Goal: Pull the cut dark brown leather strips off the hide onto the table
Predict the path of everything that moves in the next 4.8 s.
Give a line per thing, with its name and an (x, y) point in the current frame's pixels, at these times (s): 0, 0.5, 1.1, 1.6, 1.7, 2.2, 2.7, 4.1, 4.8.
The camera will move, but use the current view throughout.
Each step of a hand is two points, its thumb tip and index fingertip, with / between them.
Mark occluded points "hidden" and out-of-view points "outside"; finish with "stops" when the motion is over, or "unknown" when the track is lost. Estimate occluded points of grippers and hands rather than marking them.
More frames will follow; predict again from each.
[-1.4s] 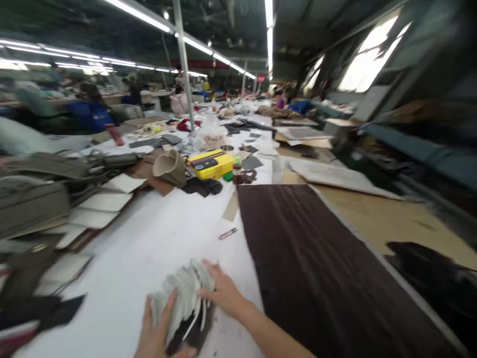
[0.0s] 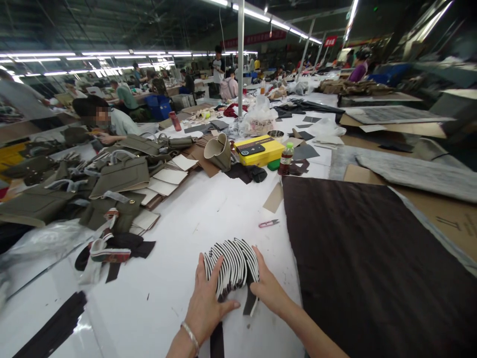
stack of curved dark panels with white edges: (232, 266) (223, 264) (226, 264) (227, 263) (227, 262) (227, 262) (225, 262) (221, 261) (219, 262)
left hand: (231, 303)/(219, 258) (218, 288)/(200, 250) (227, 276)/(207, 248) (227, 275)/(207, 248) (227, 275)/(207, 248) stops
right hand: (255, 287)/(254, 247) (245, 260)/(246, 243) (247, 258)/(243, 248) (251, 255)/(247, 238) (253, 255)/(245, 244) (247, 255)/(245, 252) (244, 261)/(243, 251) (234, 263)/(235, 246) (229, 265)/(228, 253)

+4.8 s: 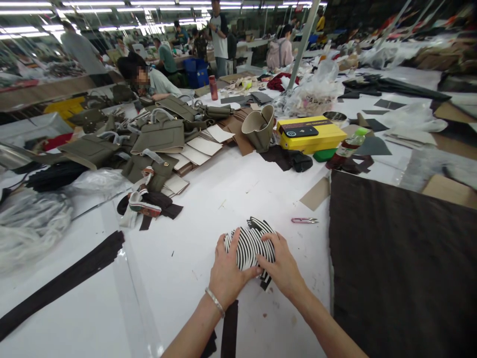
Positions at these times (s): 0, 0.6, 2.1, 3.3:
stack of curved dark panels with white edges: (251, 248) (249, 247) (239, 251) (236, 251)
left hand: (258, 268)/(237, 230) (251, 262)/(236, 230) (230, 265)/(226, 232) (233, 267)/(225, 233)
right hand: (264, 255)/(262, 241) (259, 252)/(262, 241) (244, 252)/(256, 240) (234, 256)/(254, 238)

